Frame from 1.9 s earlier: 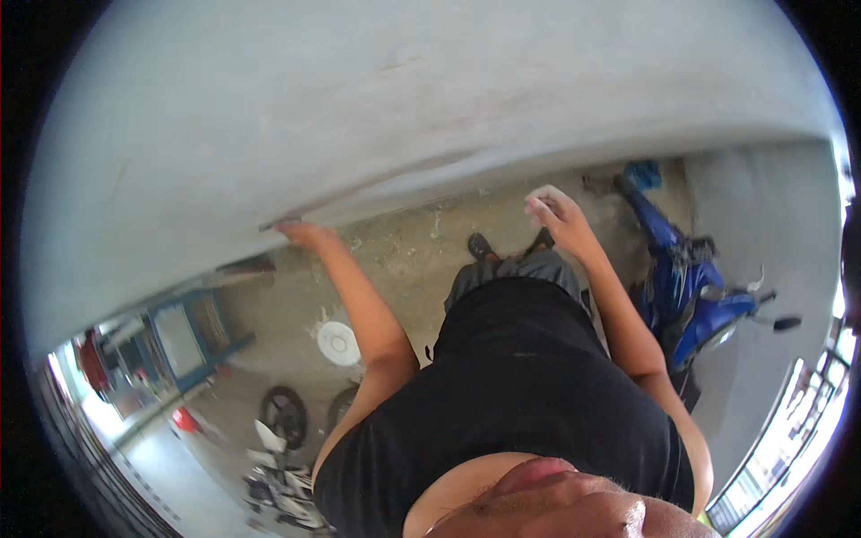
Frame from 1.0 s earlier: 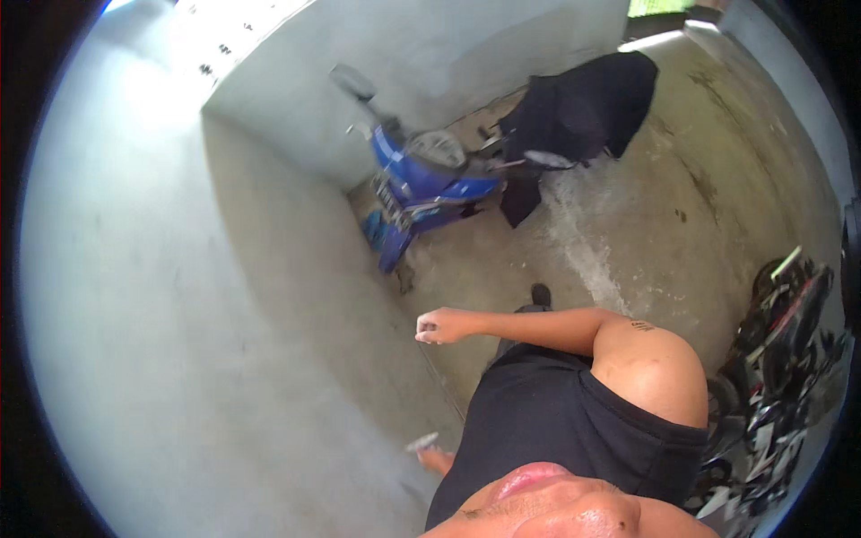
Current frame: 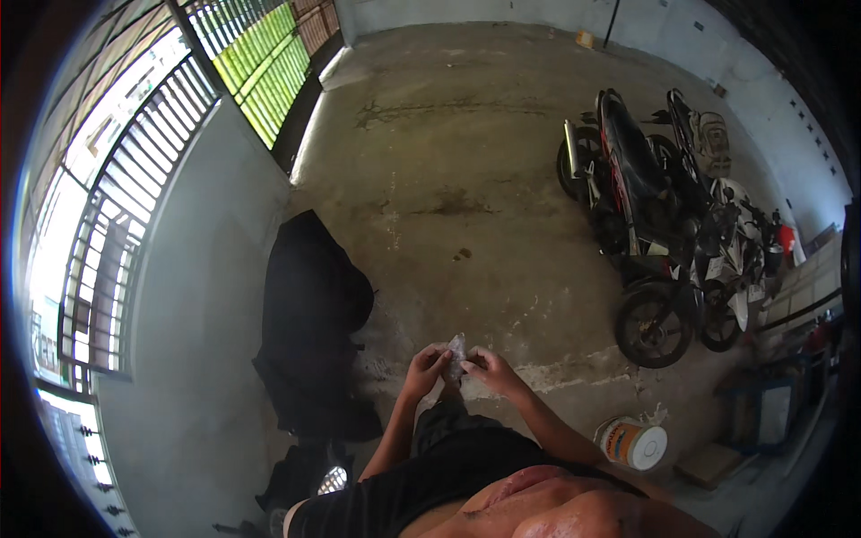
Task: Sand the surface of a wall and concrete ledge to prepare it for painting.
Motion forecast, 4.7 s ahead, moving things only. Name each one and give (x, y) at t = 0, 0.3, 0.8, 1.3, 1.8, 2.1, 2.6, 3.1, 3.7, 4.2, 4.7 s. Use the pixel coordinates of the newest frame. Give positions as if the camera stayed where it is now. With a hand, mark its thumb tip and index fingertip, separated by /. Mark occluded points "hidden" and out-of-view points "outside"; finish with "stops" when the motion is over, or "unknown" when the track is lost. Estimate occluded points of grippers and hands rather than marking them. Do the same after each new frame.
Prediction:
worn gray piece of sandpaper: (455, 359) (449, 287) (520, 213) (537, 142) (548, 119) (535, 87) (524, 68) (513, 37) (539, 26) (555, 21) (559, 13)
left hand: (448, 354)/(452, 351) (442, 283)/(445, 281) (512, 209)/(514, 208) (532, 143)/(533, 142) (542, 117)/(544, 118) (528, 86)/(530, 87) (518, 66)/(519, 68) (508, 40)/(509, 43) (535, 25)/(535, 27) (552, 21)/(552, 22) (554, 13)/(557, 15)
right hand: (465, 364)/(465, 362) (456, 295)/(458, 295) (526, 215)/(527, 219) (548, 140)/(549, 143) (555, 120)/(554, 124) (541, 87)/(541, 90) (531, 68)/(530, 70) (518, 33)/(518, 36) (542, 27)/(542, 29) (558, 21)/(557, 24) (563, 11)/(562, 13)

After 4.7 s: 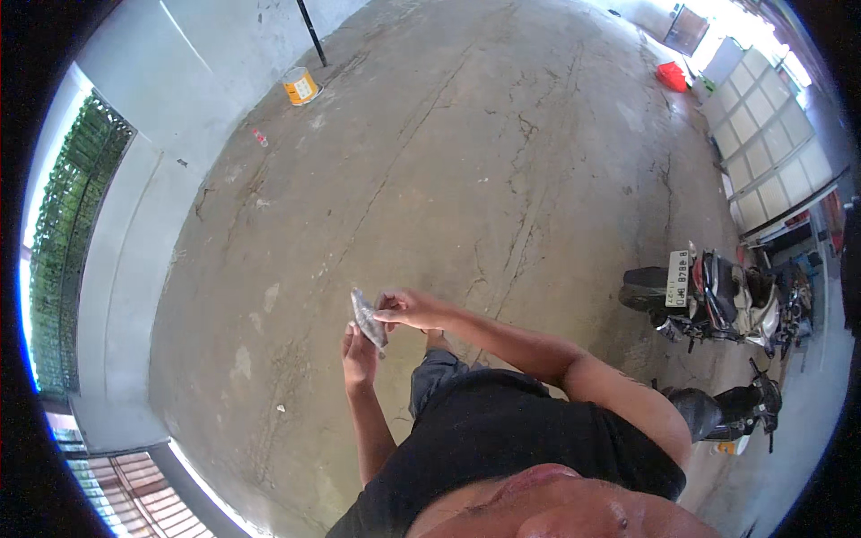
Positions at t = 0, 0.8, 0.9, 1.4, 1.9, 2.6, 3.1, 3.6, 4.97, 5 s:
worn gray piece of sandpaper: (367, 320) (357, 175) (342, 162) (273, 203) (208, 230) (140, 266) (123, 295) (111, 338) (96, 378) (95, 378)
left hand: (355, 329)/(363, 318) (343, 173)/(343, 177) (329, 166)/(330, 170) (269, 214)/(273, 217) (204, 233)/(208, 237) (141, 267)/(144, 269) (118, 297)/(121, 300) (110, 337)/(112, 339) (95, 385)/(97, 387) (95, 387)/(96, 389)
right hand: (376, 316)/(377, 317) (355, 175)/(357, 181) (341, 163)/(344, 170) (270, 198)/(272, 205) (208, 226)/(210, 232) (138, 261)/(140, 262) (124, 293)/(126, 296) (109, 335)/(111, 337) (96, 378)/(98, 379) (95, 379)/(97, 380)

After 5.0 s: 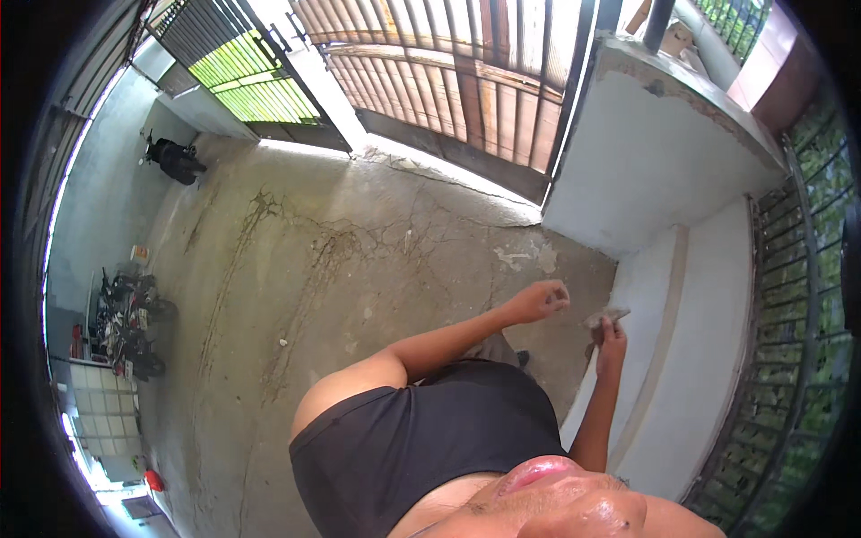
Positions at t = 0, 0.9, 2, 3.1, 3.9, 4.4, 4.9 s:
worn gray piece of sandpaper: (605, 319) (684, 226) (753, 188) (743, 189) (768, 177) (760, 169) (773, 172)
left hand: (566, 305)/(564, 299) (625, 128)/(615, 96) (612, 113)/(598, 94) (613, 108)/(598, 94) (614, 108)/(595, 98) (621, 105)/(601, 93) (613, 109)/(598, 95)
right hand: (604, 318)/(601, 315) (681, 236)/(678, 233) (737, 177)/(740, 178) (740, 193)/(744, 193) (745, 169)/(757, 167) (753, 168)/(765, 164) (749, 161)/(762, 158)

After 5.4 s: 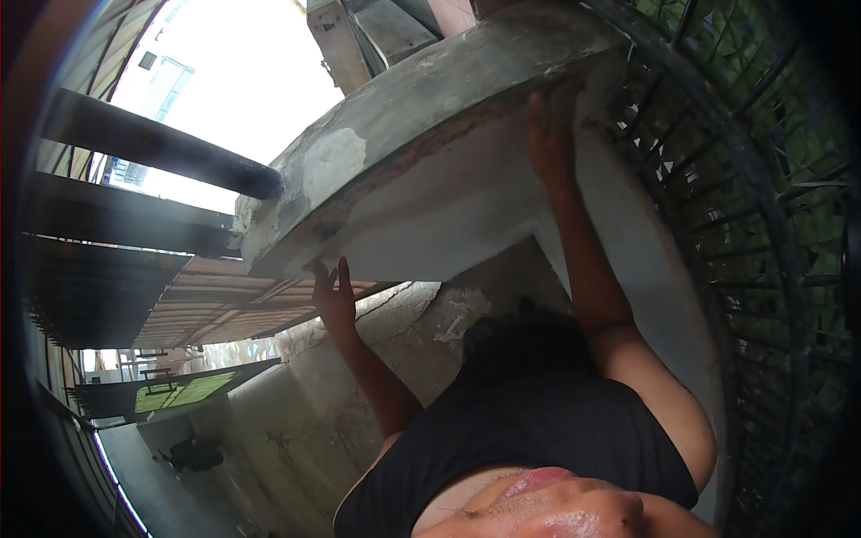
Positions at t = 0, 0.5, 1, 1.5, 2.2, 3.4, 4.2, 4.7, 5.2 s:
worn gray piece of sandpaper: (565, 89) (568, 80) (589, 76) (565, 91) (574, 85) (573, 82) (596, 84) (574, 92) (589, 87)
right hand: (532, 99)/(569, 74) (536, 103)/(566, 82) (553, 98)/(572, 80) (557, 97)/(560, 87) (562, 97)/(567, 85) (567, 95)/(571, 75) (566, 98)/(569, 85) (565, 99)/(575, 80) (558, 103)/(565, 85)

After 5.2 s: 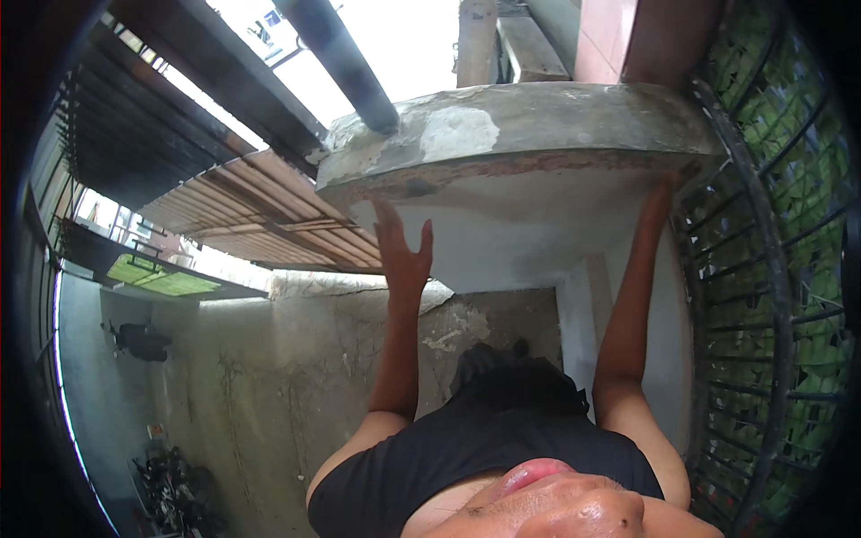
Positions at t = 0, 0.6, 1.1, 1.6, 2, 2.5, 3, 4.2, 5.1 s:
worn gray piece of sandpaper: (675, 178) (683, 176) (672, 174) (664, 183) (673, 184) (680, 188) (643, 178) (558, 178) (525, 184)
left hand: (426, 224)/(385, 199) (439, 222)/(400, 193) (431, 222)/(394, 191) (432, 219)/(392, 193) (430, 221)/(394, 198) (426, 224)/(389, 201) (424, 226)/(390, 195) (365, 270)/(350, 247) (379, 270)/(365, 246)
right hand: (647, 179)/(657, 167) (661, 178)/(664, 172) (659, 181)/(666, 170) (630, 182)/(639, 173) (653, 187)/(677, 181) (641, 191)/(647, 183) (618, 202)/(626, 187) (553, 183)/(572, 176) (536, 189)/(551, 185)

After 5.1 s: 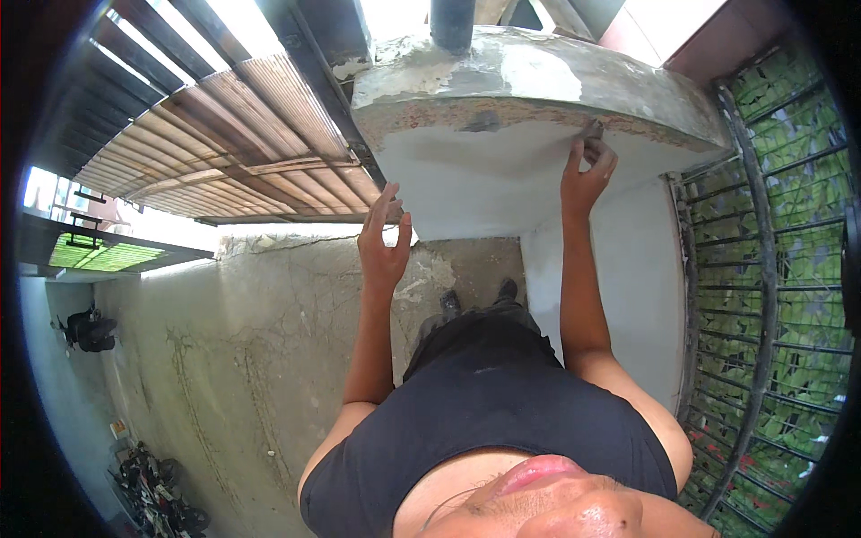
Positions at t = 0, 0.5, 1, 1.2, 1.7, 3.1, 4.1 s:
worn gray piece of sandpaper: (592, 139) (569, 149) (546, 191) (538, 204) (524, 229) hidden (477, 310)
left hand: (408, 215)/(391, 185) (407, 215)/(391, 183) (446, 230)/(434, 197) (425, 247)/(419, 227) (480, 275)/(476, 259) (467, 329)/(461, 323) (467, 334)/(459, 331)
right hand: (577, 143)/(590, 141) (577, 140)/(586, 136) (535, 232)/(525, 240) (538, 247)/(533, 256) (528, 299)/(532, 302) (479, 255)/(485, 250) (467, 339)/(467, 339)

